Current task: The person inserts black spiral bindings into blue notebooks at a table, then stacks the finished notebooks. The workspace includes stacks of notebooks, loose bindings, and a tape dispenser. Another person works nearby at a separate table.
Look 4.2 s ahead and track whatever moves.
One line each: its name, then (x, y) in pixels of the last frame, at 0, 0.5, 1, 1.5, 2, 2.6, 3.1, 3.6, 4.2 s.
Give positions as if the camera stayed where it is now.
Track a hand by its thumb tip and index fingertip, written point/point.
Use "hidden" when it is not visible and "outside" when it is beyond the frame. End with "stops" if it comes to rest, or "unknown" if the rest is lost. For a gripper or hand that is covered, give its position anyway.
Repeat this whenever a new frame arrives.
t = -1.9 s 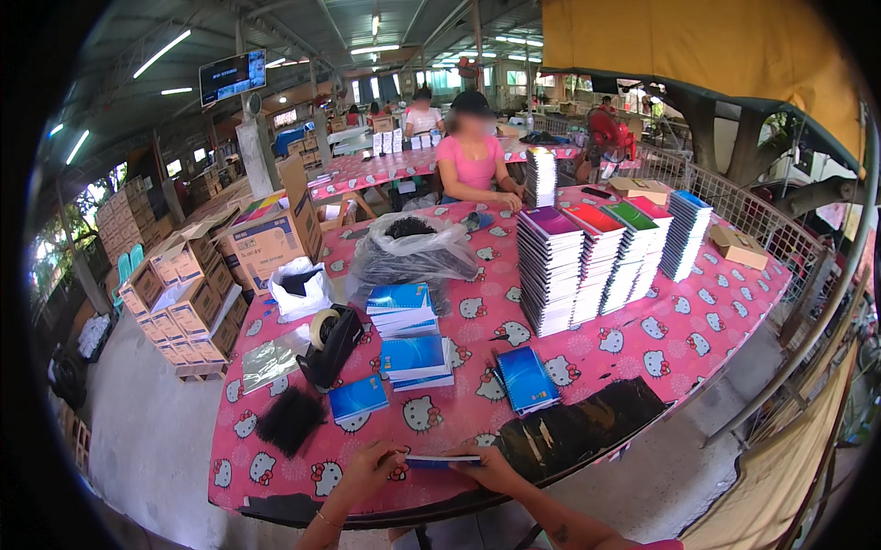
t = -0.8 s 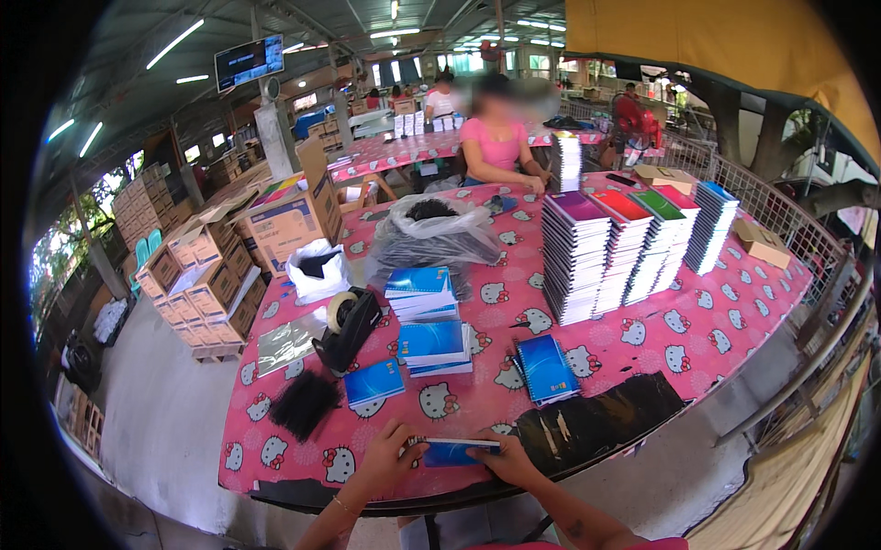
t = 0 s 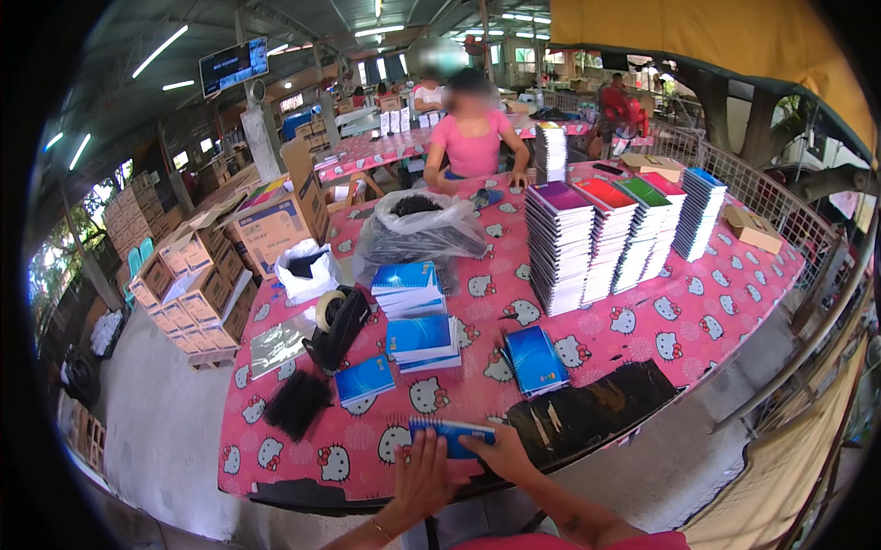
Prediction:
blue notebook: (452, 439) (448, 437) (450, 438) (450, 441) (460, 446) (463, 432) (540, 358) stops
blue notebook: (365, 379) (365, 379) (365, 379) (365, 379) (365, 379) (365, 379) (367, 378) (462, 430) (456, 432)
black spiral binding: (431, 422) (444, 423) (446, 427) (444, 430) (464, 437) (463, 421) (523, 363) stops
black spiral binding: hidden hidden hidden hidden hidden hidden hidden (321, 403) (374, 424)
left hand: (461, 460)/(430, 423) (479, 475)/(448, 437) (487, 465)/(461, 423) (489, 470)/(470, 431) (474, 445)/(470, 435) (463, 433)/(460, 421) (379, 397)/(377, 383) (349, 409)/(345, 402) (382, 424)/(378, 427)
right hand: (459, 440)/(457, 426) (459, 445)/(453, 432) (469, 443)/(460, 429) (469, 447)/(460, 431) (488, 442)/(481, 425) (484, 426)/(489, 410) (550, 355)/(567, 320) (479, 430)/(480, 413) (470, 437)/(463, 424)

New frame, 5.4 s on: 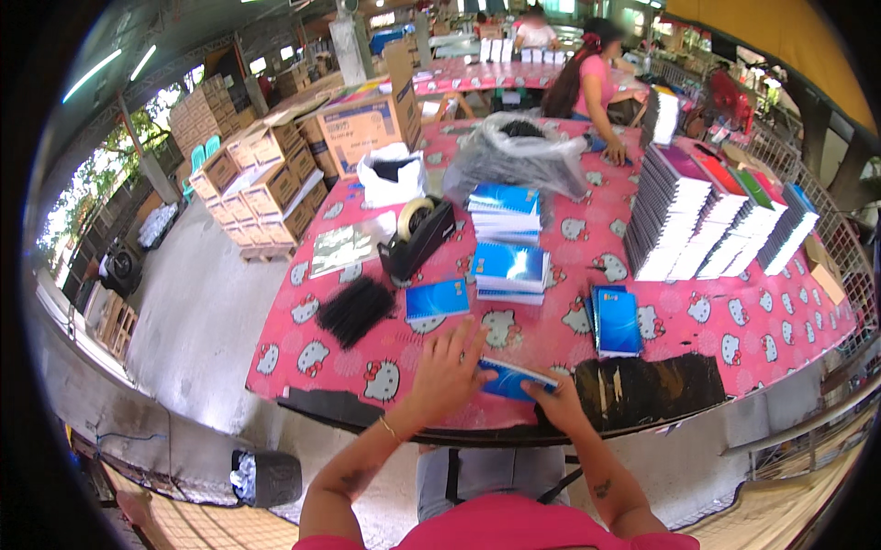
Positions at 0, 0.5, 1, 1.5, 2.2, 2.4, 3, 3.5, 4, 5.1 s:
blue notebook: (516, 382) (518, 385) (513, 386) (513, 379) (503, 390) (500, 394) (501, 387) (499, 384) (524, 384) (621, 323)
blue notebook: (438, 300) (438, 300) (438, 300) (438, 300) (438, 300) (438, 300) (438, 300) (438, 300) (438, 300) (513, 381)
black spiral binding: (479, 357) (492, 361) (498, 363) (509, 366) (504, 379) (501, 384) (506, 379) (504, 377) (523, 369) (601, 322)
left hand: (489, 375)/(482, 338) (507, 382)/(487, 334) (523, 397)/(503, 347) (531, 412)/(521, 372) (540, 434)/(529, 387) (538, 437)/(529, 390) (530, 391)/(529, 378) (525, 392)/(529, 377) (502, 327)/(509, 307) (488, 383)/(494, 364)
right hand: (523, 386)/(521, 372) (523, 385)/(520, 371) (521, 387)/(518, 373) (522, 387)/(519, 372) (525, 400)/(515, 381) (521, 402)/(514, 383) (544, 389)/(542, 376) (543, 388)/(541, 380) (553, 383)/(547, 366) (521, 384)/(524, 371)

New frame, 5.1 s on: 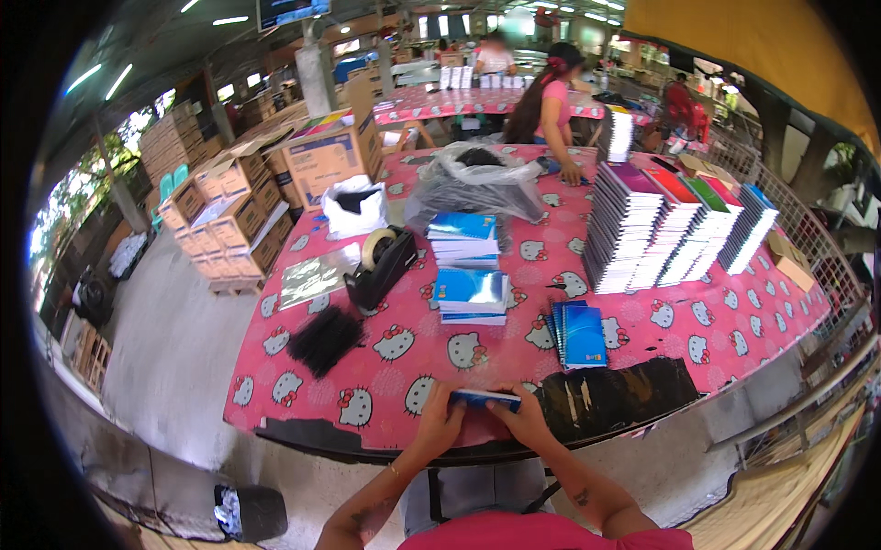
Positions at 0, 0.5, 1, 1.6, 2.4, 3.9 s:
black spiral binding: hidden (336, 339) (366, 356) (429, 386) (446, 369) (480, 378)
left hand: (461, 404)/(464, 385) (352, 340)/(346, 330) (378, 367)/(377, 349) (432, 393)/(432, 380) (472, 410)/(454, 370) (513, 427)/(494, 380)

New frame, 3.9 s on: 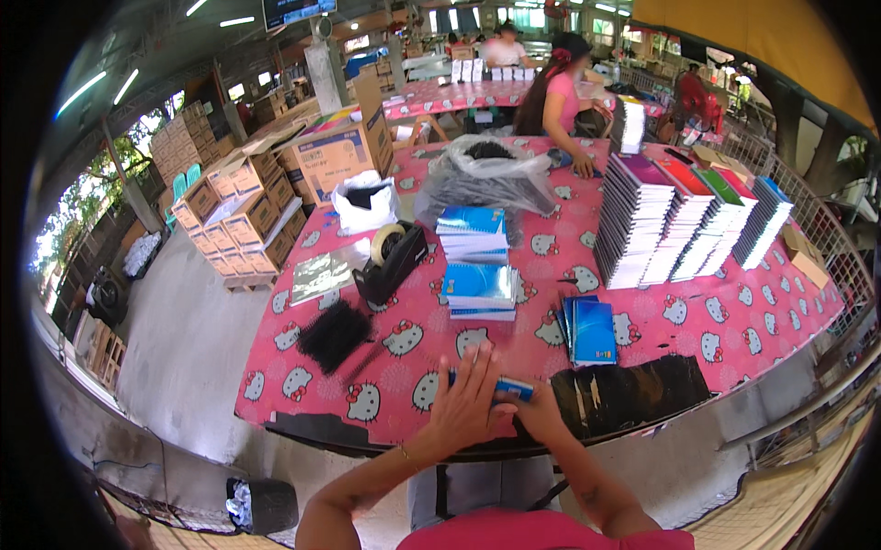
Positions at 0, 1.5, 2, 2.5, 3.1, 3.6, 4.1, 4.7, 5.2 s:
blue notebook: (491, 389) (488, 397) (557, 356) (591, 329) stops
blue notebook: (478, 282) (478, 282) (478, 282) (486, 268) (478, 279) (458, 276) (451, 278) (463, 329) (476, 381)
stack of unbound blue notebooks: (480, 291) (480, 291) (480, 291) (480, 291) (482, 292) (464, 289) (459, 290) (470, 299) (468, 365)
black spiral binding: (483, 375) (492, 389) (580, 359) (569, 330) stops
left hand: (516, 425)/(497, 377) (506, 400)/(503, 385) (523, 361)/(530, 338) (472, 298)/(473, 284) (472, 288)/(460, 269) (444, 280)/(439, 279) (436, 283)/(427, 279) (474, 318)/(473, 257) (449, 391)/(417, 338)
right hand: (501, 397)/(496, 381) (525, 401)/(522, 391) (555, 371)/(569, 342) (551, 338)/(572, 302) (497, 314)/(515, 291) (475, 326)/(493, 297) (482, 327)/(495, 302) (515, 351)/(541, 287) (490, 384)/(500, 327)

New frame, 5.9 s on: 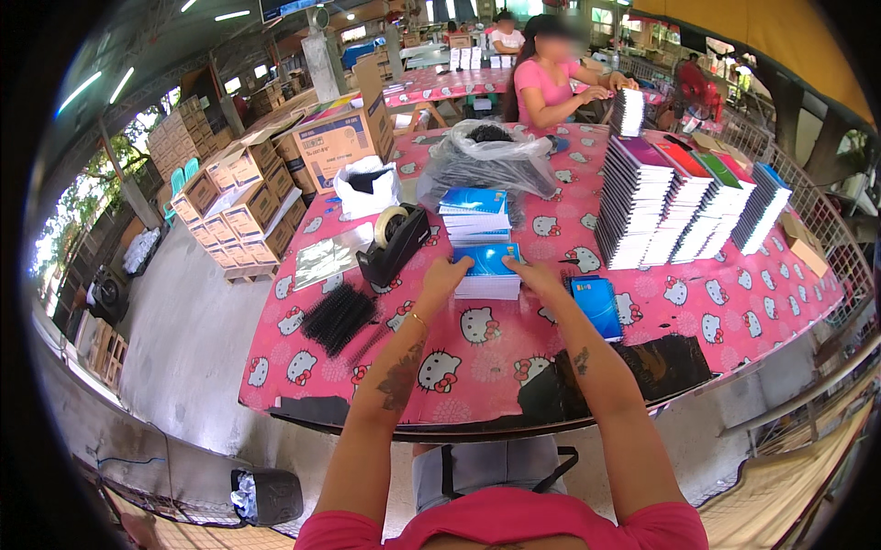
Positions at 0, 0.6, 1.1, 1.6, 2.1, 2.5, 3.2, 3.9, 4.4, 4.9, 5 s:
blue notebook: (486, 260) (476, 285) (501, 364) (496, 365) (494, 369) (490, 370) (492, 373) (492, 378) (500, 379) stops
stack of unbound blue notebooks: (486, 271) (476, 299) stops
black spiral binding: hidden hidden hidden (360, 331) (451, 363) (434, 363) (436, 360) (453, 363) (460, 358) (471, 361) (475, 364)
left hand: (470, 254)/(459, 257) (472, 302)/(461, 280) (476, 369)/(476, 342) (376, 337)/(372, 327) (457, 368)/(452, 350) (440, 373)/(440, 362) (440, 355)/(440, 361) (459, 367)/(458, 356) (479, 387)/(463, 350) (475, 374)/(473, 358) (476, 375)/(475, 356)
right hand: (508, 253)/(514, 263) (519, 272)/(523, 271) (509, 371)/(515, 346) (507, 372)/(509, 358) (500, 379)/(494, 362) (501, 379)/(492, 363) (502, 379)/(494, 365) (501, 383)/(494, 368) (509, 378)/(506, 363) (514, 381)/(510, 368) (515, 384)/(511, 369)

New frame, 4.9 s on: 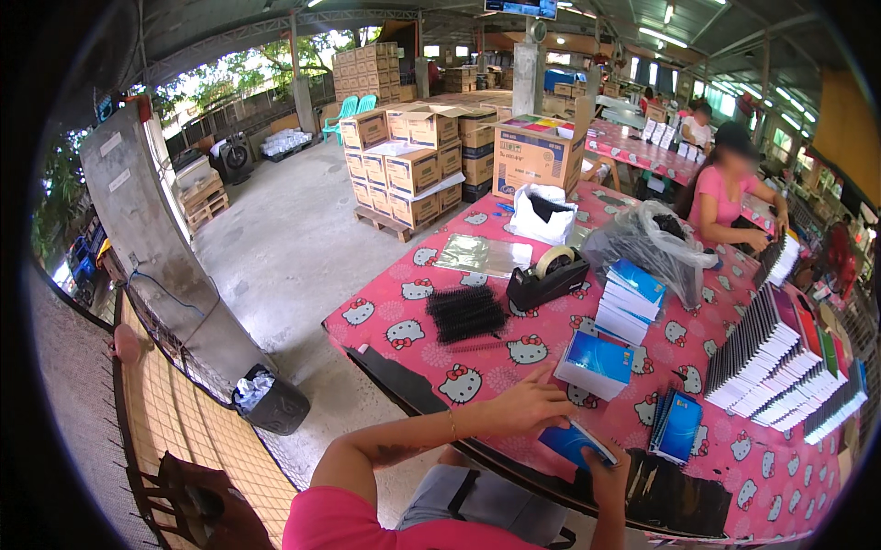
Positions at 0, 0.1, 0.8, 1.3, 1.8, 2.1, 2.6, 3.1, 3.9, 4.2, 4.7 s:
blue notebook: (575, 444) (577, 447) (582, 449) (566, 448) (567, 438) (566, 438) (557, 438) (572, 440) (570, 450) (648, 427) (690, 412)
blue notebook: (600, 356) (600, 356) (600, 356) (600, 356) (600, 356) (600, 356) (600, 356) (600, 356) (600, 356) (600, 356) (599, 416)
black spiral binding: (566, 415) (568, 419) (580, 420) (575, 433) (576, 430) (575, 431) (568, 432) (581, 436) (585, 443) (655, 426) (673, 406)
left hand: (562, 428)/(569, 414) (563, 429)/(572, 413) (570, 443)/(574, 392) (579, 452)/(586, 400) (578, 463)/(587, 415) (575, 466)/(585, 418) (565, 488)/(579, 443) (583, 449)/(591, 442) (573, 457)/(588, 445) (619, 407)/(633, 389) (582, 413)/(596, 399)
right hand: (585, 450)/(587, 438) (584, 453)/(588, 440) (577, 450)/(579, 438) (567, 453)/(573, 434) (565, 453)/(569, 435) (568, 447)/(571, 430) (561, 456)/(564, 436) (582, 459)/(592, 441) (594, 457)/(599, 452) (645, 456)/(657, 429) (614, 446)/(646, 414)

